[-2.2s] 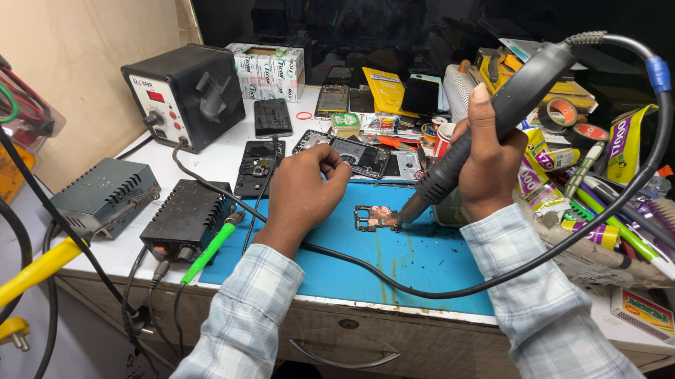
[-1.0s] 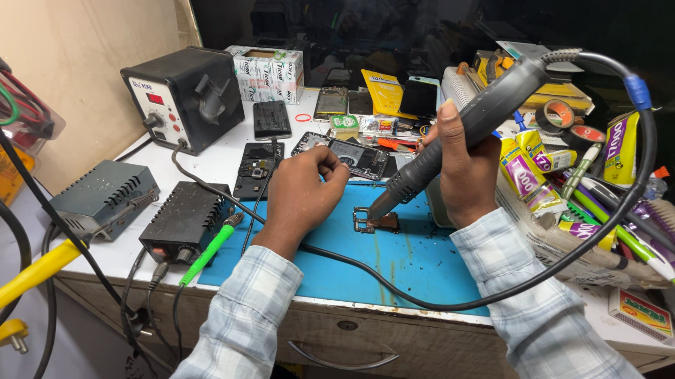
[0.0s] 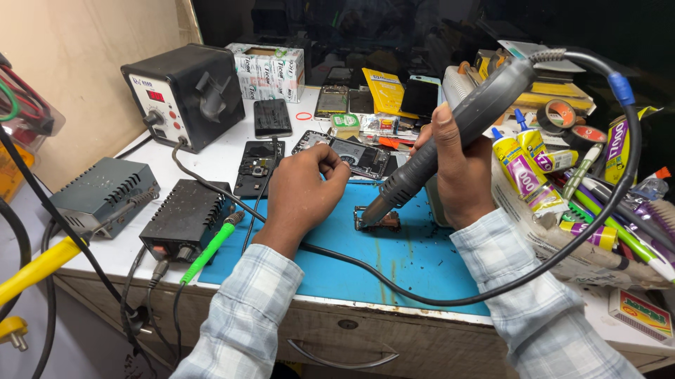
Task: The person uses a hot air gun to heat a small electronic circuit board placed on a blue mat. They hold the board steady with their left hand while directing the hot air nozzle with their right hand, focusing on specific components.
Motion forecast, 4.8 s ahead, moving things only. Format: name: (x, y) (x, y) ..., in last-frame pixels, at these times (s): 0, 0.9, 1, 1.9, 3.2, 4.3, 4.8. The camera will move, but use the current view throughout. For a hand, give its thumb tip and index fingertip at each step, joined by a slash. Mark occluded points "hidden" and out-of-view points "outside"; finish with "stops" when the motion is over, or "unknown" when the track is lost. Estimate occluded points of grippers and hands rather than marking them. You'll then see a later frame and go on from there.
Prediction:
black hot air gun: (454, 137) (473, 124) (473, 127) (460, 152) (492, 142) (501, 142) (490, 150)
right hand: (443, 111)/(422, 137) (453, 104)/(440, 126) (454, 107)/(442, 127) (449, 124)/(439, 145) (479, 118)/(474, 130) (497, 111)/(476, 139) (491, 117)/(478, 129)

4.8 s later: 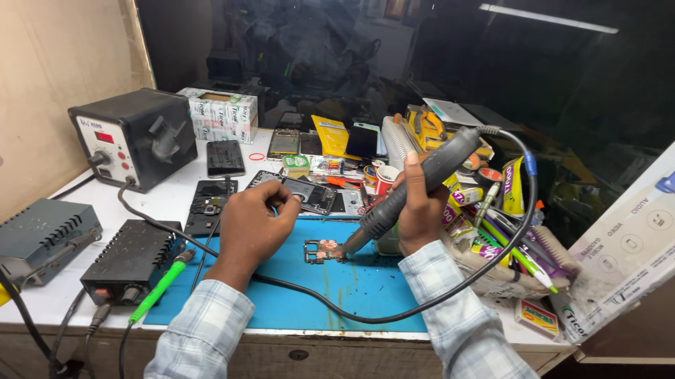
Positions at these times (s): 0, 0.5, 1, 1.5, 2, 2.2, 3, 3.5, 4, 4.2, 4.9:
black hot air gun: (417, 187) (419, 186) (417, 185) (417, 184) (420, 181) (420, 182) (422, 181) (409, 180) (412, 179) (411, 180) (405, 181)
right hand: (415, 160)/(406, 169) (416, 159)/(404, 173) (412, 158)/(404, 171) (409, 158)/(403, 175) (409, 158)/(402, 172) (409, 159)/(402, 174) (420, 153)/(405, 177) (408, 157)/(394, 171) (411, 157)/(394, 177) (409, 158)/(395, 173) (402, 160)/(389, 175)

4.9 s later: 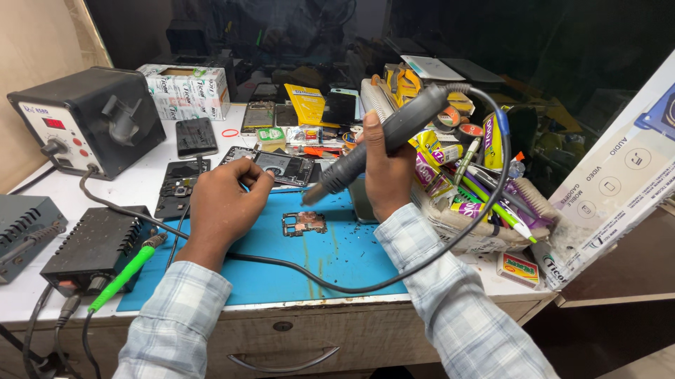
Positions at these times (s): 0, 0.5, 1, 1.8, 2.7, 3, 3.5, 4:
black hot air gun: (378, 142) (380, 142) (377, 145) (372, 148) (392, 146) stops
right hand: (372, 120)/(362, 138) (370, 120)/(362, 137) (375, 120)/(360, 144) (372, 121)/(357, 141) (393, 118)/(379, 135) stops

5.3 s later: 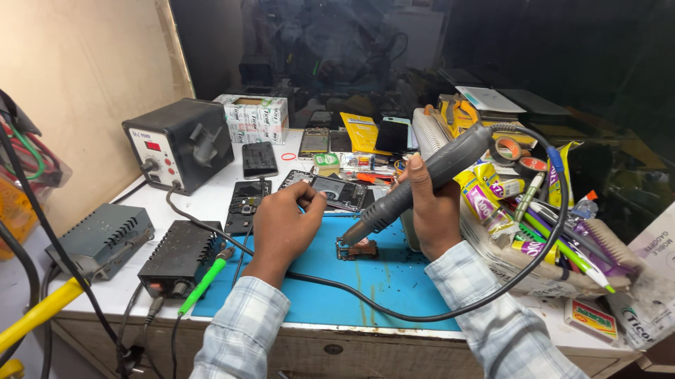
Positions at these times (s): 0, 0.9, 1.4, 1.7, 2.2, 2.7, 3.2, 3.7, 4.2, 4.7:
black hot air gun: (420, 181) (442, 180) (449, 177) (450, 176) (455, 175) (450, 177) (454, 174) (456, 176) (458, 176) (455, 181)
left hand: (321, 195)/(316, 202) (326, 219)/(316, 214) (327, 207)/(321, 210) (331, 220)/(329, 219) (330, 231)/(333, 227) (330, 227)/(333, 223) (326, 216)/(328, 215) (325, 210)/(324, 212) (327, 205)/(323, 209) unknown
right hand: (414, 161)/(404, 173) (440, 154)/(430, 171) (444, 151)/(435, 164) (443, 150)/(434, 167) (450, 147)/(435, 170) (443, 151)/(433, 165) (451, 148)/(437, 169) (450, 150)/(438, 167) (454, 148)/(439, 169) (453, 153)/(441, 172)

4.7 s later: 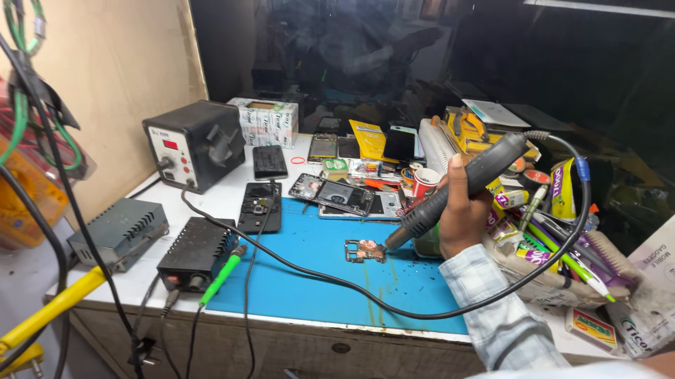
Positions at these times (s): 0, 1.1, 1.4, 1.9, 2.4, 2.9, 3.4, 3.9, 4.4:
black hot air gun: (460, 187) (432, 165) (408, 172) (437, 162) (429, 162) (435, 167) (436, 165) (428, 170) (429, 168)
right hand: (458, 161)/(446, 179) (423, 143)/(415, 159) (399, 145)/(391, 170) (419, 141)/(415, 161) (406, 147)/(403, 165) (417, 150)/(411, 166) (412, 153)/(410, 167) (405, 154)/(404, 169) (405, 155)/(403, 169)

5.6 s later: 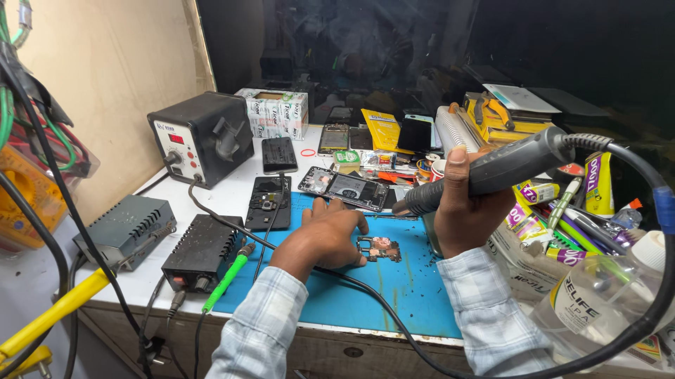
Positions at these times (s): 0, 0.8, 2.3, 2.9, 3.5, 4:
black hot air gun: (485, 173) (503, 177) (479, 166) (442, 173) (470, 166) (466, 168)
left hand: (363, 266)/(364, 234) (357, 258)/(366, 223) (331, 194)/(335, 184) (330, 196)/(332, 185) stops
right hand: (457, 154)/(452, 169) (486, 155)/(482, 160) (459, 144)/(450, 163) (416, 156)/(412, 179) (447, 146)/(443, 161) (444, 148)/(440, 163)

